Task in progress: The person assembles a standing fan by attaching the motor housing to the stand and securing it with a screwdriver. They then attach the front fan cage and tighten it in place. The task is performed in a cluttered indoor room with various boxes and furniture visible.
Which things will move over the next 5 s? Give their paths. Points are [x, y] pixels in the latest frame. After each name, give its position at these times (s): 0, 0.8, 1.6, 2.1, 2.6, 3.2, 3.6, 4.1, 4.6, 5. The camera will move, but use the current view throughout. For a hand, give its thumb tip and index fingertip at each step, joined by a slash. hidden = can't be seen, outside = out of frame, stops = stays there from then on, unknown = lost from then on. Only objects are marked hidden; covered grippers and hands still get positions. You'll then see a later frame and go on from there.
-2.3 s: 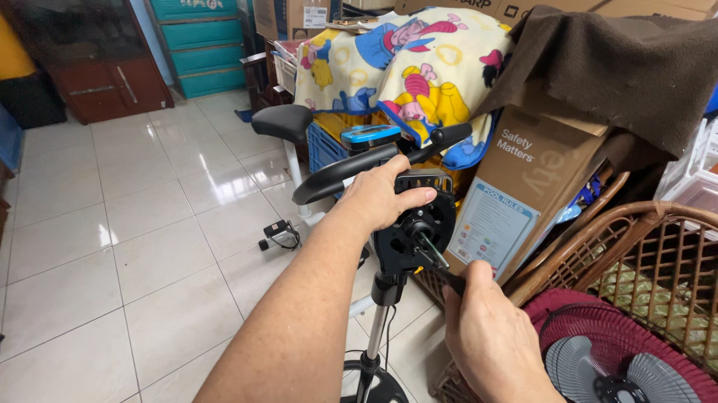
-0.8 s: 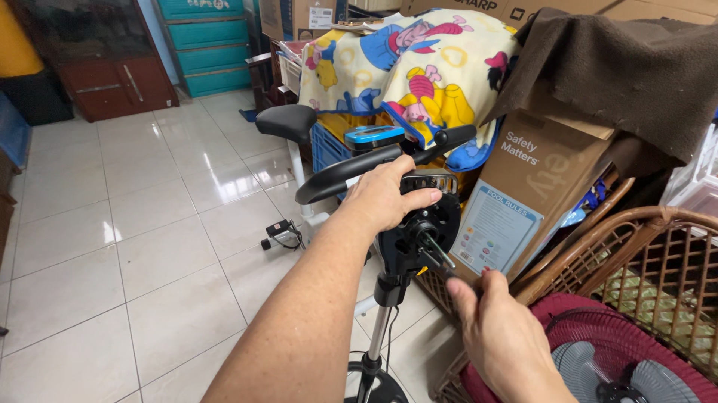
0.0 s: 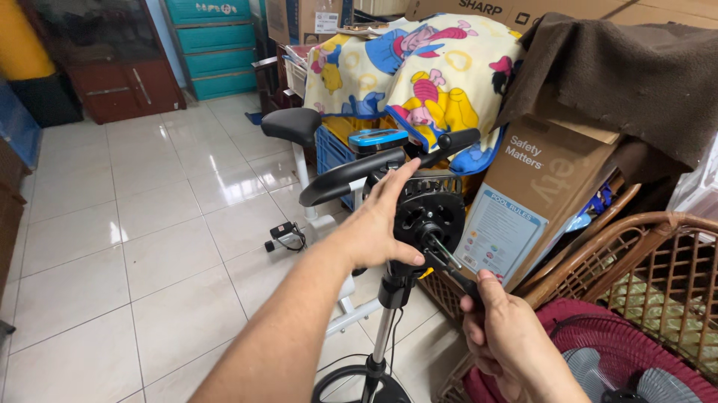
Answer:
black-handled screwdriver: [462, 282] [461, 282] [456, 285] [447, 287] [449, 284] [448, 286] [453, 279] [448, 285] [452, 286] [447, 275]
right hand: [483, 270]/[466, 311] [460, 293]/[476, 279] [461, 303]/[478, 290] [461, 276]/[445, 307] [463, 277]/[448, 313] [462, 275]/[446, 313] [456, 292]/[475, 288] [441, 293]/[471, 287] [445, 299]/[474, 290] [455, 284]/[471, 298]

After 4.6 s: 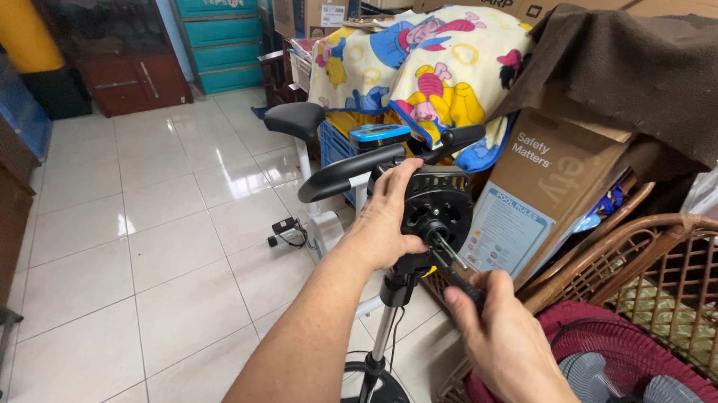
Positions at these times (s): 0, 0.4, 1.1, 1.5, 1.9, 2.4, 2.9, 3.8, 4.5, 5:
black-handled screwdriver: [460, 282] [454, 271] [456, 281] [445, 277] [442, 272] [448, 275] [451, 285] [454, 267] stops
right hand: [452, 295]/[483, 286] [463, 279]/[478, 295] [451, 293]/[475, 279] [444, 281]/[469, 281] [445, 282]/[465, 289] [443, 292]/[469, 294] [440, 292]/[466, 286] [472, 270]/[465, 286] [473, 267]/[477, 281] [471, 278]/[487, 296]

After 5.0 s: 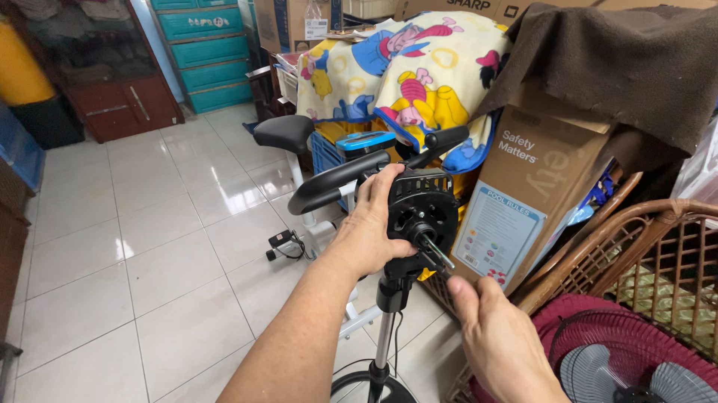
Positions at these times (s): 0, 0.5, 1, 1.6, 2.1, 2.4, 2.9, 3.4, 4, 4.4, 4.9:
black-handled screwdriver: [442, 272] [438, 276] [445, 268] [437, 275] [453, 295] [447, 263] [421, 213] [437, 239] [436, 255] [440, 256] [430, 248]
black fan motor on stand: [422, 218] [422, 218] [422, 218] [416, 220] [408, 223] [400, 238] [379, 271] [380, 283] [381, 299] [382, 283] [381, 268]
left hand: [411, 257]/[399, 167] [409, 255]/[396, 166] [411, 255]/[397, 167] [407, 258]/[395, 168] [399, 262]/[385, 177] [396, 282]/[384, 193] [388, 329]/[361, 215] [385, 284]/[383, 250] [372, 315]/[352, 254] [356, 314]/[344, 258] [348, 303]/[340, 252]
right hand: [457, 284]/[475, 299] [449, 283]/[465, 300] [459, 262]/[453, 280] [450, 281]/[471, 295] [463, 301]/[473, 305] [456, 281]/[477, 277] [414, 223]/[398, 223] [425, 253]/[415, 244] [428, 267]/[412, 251] [428, 265]/[416, 240] [417, 259]/[411, 233]

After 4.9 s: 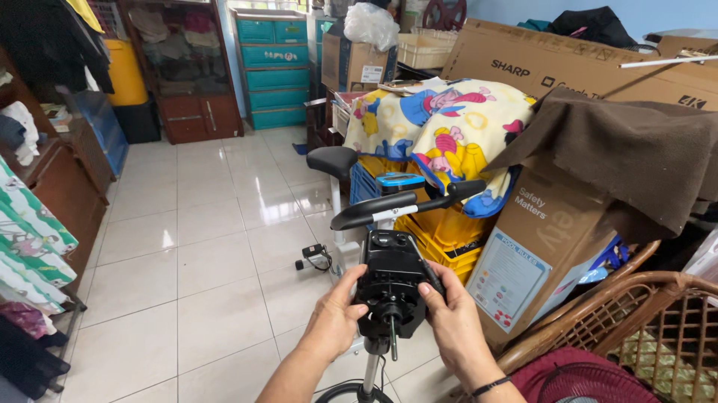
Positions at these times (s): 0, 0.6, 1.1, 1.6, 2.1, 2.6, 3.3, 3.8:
black-handled screwdriver: [433, 279] [432, 281] [428, 287] [432, 288] [457, 317] [455, 308] [430, 331] [412, 331]
black fan motor on stand: [392, 285] [385, 288] [381, 291] [387, 291] [400, 291] [398, 287] [397, 293] [407, 288]
left hand: [363, 311]/[364, 270] [365, 306]/[362, 264] [361, 317]/[356, 267] [364, 316]/[360, 269] [384, 307]/[369, 254] [379, 307]/[378, 260] [378, 307]/[386, 256] [374, 308]/[388, 258]
right hand: [421, 285]/[420, 265] [422, 285]/[416, 273] [415, 289]/[411, 275] [417, 289]/[414, 279] [448, 322]/[447, 325] [447, 314]/[445, 320] [432, 349]/[445, 345] [410, 344]/[426, 342]

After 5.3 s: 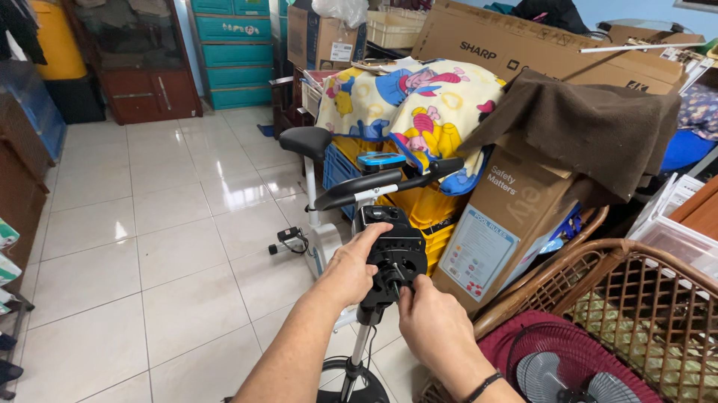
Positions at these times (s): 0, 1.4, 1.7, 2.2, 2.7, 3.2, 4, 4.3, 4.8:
black-handled screwdriver: [405, 282] [471, 344] [524, 349] outside outside [687, 394] outside hidden hidden
black wire fan cage: [574, 383] [574, 383] [574, 383] [574, 383] [574, 383] [574, 383] [574, 383] [586, 398] outside
black plastic locking ring nut: hidden hidden hidden [627, 387] [627, 387] [627, 387] [627, 387] outside outside
left hand: [372, 271]/[389, 226] [382, 269]/[391, 211] [437, 238]/[445, 221] [478, 310]/[479, 297] [485, 352]/[485, 337] [505, 347]/[503, 332] [546, 370]/[545, 362] [523, 395]/[519, 388] [510, 402]/[492, 379]
right hand: [404, 290]/[418, 297] [468, 328]/[452, 345] [523, 361]/[511, 367] outside outside [693, 397]/[709, 401] outside outside outside

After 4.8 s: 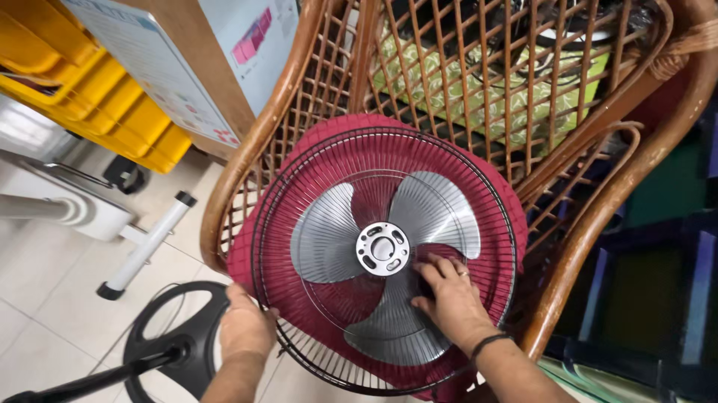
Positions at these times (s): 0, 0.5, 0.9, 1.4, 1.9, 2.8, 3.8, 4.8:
black wire fan cage: [383, 249] [371, 250] [353, 225] [287, 184] [275, 186] hidden hidden hidden
black plastic locking ring nut: [426, 269] [446, 277] [488, 265] [472, 275] hidden hidden hidden hidden
round black blade cap: [421, 284] [445, 282] [470, 274] [457, 271] [422, 259] [422, 259] hidden hidden
left hand: [273, 311]/[243, 294] [268, 287]/[256, 291] [209, 245]/[193, 254] [56, 209]/[15, 226] [38, 218]/[5, 239] outside outside outside
right hand: [416, 306]/[413, 263] [445, 292]/[444, 255] [485, 262]/[481, 228] [449, 290]/[476, 234] [445, 311]/[456, 266] [449, 218]/[439, 216] [276, 247]/[266, 229] outside

